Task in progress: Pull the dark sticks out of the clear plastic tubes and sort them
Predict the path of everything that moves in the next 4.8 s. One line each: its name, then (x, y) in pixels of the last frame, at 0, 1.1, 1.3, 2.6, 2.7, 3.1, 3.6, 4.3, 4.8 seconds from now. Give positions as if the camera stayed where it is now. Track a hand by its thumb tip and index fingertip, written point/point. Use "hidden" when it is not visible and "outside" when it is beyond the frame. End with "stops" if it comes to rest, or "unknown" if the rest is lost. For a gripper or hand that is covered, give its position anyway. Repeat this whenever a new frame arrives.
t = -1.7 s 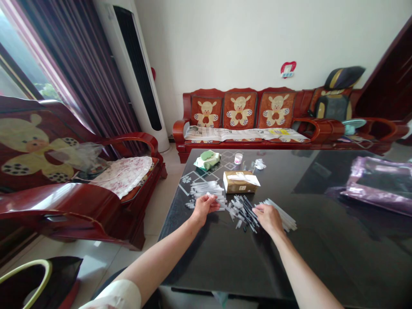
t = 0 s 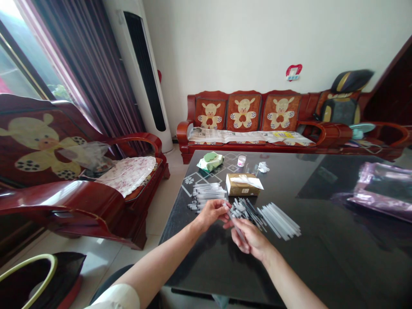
clear plastic tube: (236, 224) (274, 221) hidden hidden hidden hidden hidden hidden hidden
clear plastic tube: hidden hidden hidden hidden hidden (215, 215) (214, 203) (216, 204) (211, 203)
left hand: (231, 207)/(232, 208) (232, 215)/(227, 214) (233, 219)/(229, 213) (213, 214)/(216, 208) (214, 214)/(217, 212) (214, 215)/(216, 215) (215, 200)/(214, 199) (217, 201)/(216, 202) (211, 196)/(208, 200)
right hand: (235, 218)/(229, 227) (276, 214)/(278, 217) (275, 213)/(277, 214) (260, 213)/(259, 215) (257, 213)/(256, 215) (249, 214)/(248, 217) (232, 218)/(225, 226) (230, 219)/(226, 227) (233, 221)/(234, 226)

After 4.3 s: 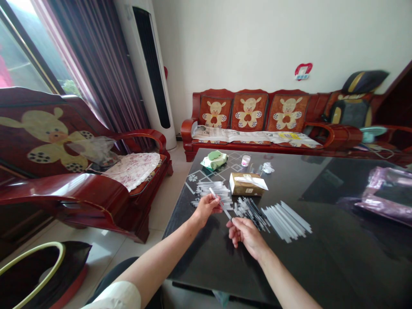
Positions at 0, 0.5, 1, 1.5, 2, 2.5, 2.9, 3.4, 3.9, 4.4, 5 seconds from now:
clear plastic tube: (220, 203) (215, 201) (216, 202) (205, 191) (218, 200) (238, 225) (236, 222) (236, 226) (238, 229) (244, 222) (277, 222)
thin dark stick: hidden hidden hidden (238, 213) (256, 214) hidden hidden hidden hidden hidden hidden
left hand: (221, 200)/(220, 200) (215, 194)/(212, 198) (217, 196)/(215, 200) (206, 187)/(204, 191) (221, 197)/(218, 197) (228, 203)/(229, 202) (229, 204)/(226, 209) (230, 209)/(228, 212) (232, 212)/(230, 215) (211, 191)/(210, 195) (229, 213)/(225, 214)
right hand: (234, 218)/(229, 226) (236, 220)/(237, 225) (252, 213)/(252, 213) (245, 221)/(248, 232) (254, 213)/(255, 221) (237, 220)/(230, 227) (234, 219)/(235, 231) (235, 222)/(230, 232) (236, 220)/(227, 228) (241, 219)/(241, 228) (277, 214)/(277, 216)

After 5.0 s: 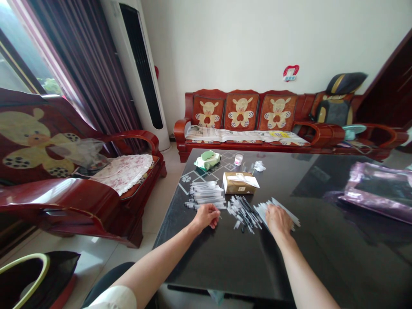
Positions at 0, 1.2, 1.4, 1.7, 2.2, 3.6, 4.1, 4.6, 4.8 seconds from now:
clear plastic tube: hidden (215, 210) (215, 210) (215, 210) (211, 195) (211, 199) (212, 201) (215, 204) (212, 201)
left hand: (222, 212)/(218, 214) (207, 213)/(209, 214) (208, 211)/(210, 214) (209, 209)/(211, 210) (215, 198)/(216, 199) (216, 199)/(218, 203) stops
right hand: (268, 210)/(268, 212) (251, 210)/(249, 206) (248, 210)/(246, 207) (247, 211)/(244, 207) (229, 211)/(226, 217) (226, 213)/(223, 222) (223, 216)/(224, 224) (225, 213)/(224, 221) (225, 214)/(225, 221)

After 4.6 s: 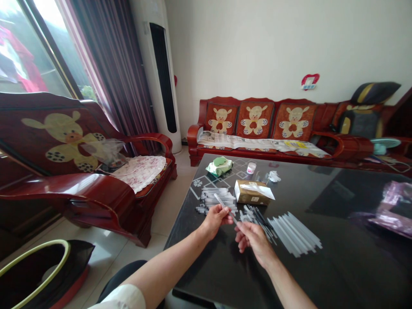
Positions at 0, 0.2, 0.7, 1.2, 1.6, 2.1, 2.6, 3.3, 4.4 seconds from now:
clear plastic tube: (228, 212) (226, 209) (227, 211) (227, 211) (223, 208) (221, 207) (219, 205) (226, 209) (245, 235)
thin dark stick: hidden hidden hidden hidden (235, 218) (235, 218) (246, 228) (262, 226) hidden
left hand: (231, 207)/(231, 211) (230, 206)/(230, 210) (231, 207)/(230, 211) (231, 208)/(230, 211) (222, 201)/(223, 205) (222, 202)/(223, 205) (223, 201)/(223, 204) (230, 208)/(229, 210) (238, 218)/(238, 217)
right hand: (239, 223)/(237, 231) (239, 224)/(238, 231) (241, 222)/(236, 231) (239, 224)/(236, 232) (250, 220)/(250, 226) (255, 223)/(256, 228) (242, 229)/(242, 237) (262, 225)/(266, 234) (242, 225)/(233, 234)

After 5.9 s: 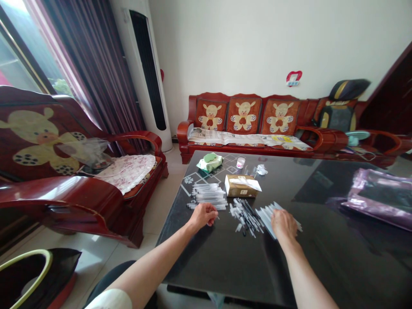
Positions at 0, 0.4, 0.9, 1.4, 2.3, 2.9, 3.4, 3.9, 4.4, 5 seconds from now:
clear plastic tube: hidden hidden hidden (215, 213) (215, 213) (211, 199) (215, 206) stops
left hand: (219, 214)/(217, 213) (224, 217)/(222, 218) (209, 211)/(214, 208) (207, 209)/(208, 212) (208, 214)/(209, 217) (214, 203)/(213, 202) (218, 207)/(218, 206) stops
right hand: (274, 215)/(274, 218) (261, 208)/(260, 209) (254, 211)/(253, 215) (244, 216)/(243, 220) (242, 217)/(241, 223) (230, 221)/(229, 228) (226, 218)/(222, 228) stops

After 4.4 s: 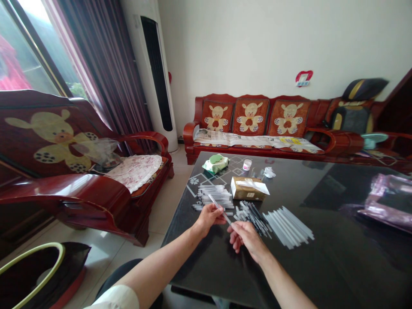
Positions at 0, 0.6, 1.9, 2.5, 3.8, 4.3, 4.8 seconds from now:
right hand: (232, 222)/(229, 231) (233, 221)/(230, 229) (233, 221)/(230, 228) (231, 223)/(232, 228) (274, 225)/(275, 231) (272, 227)/(271, 228) (248, 219)/(246, 227)

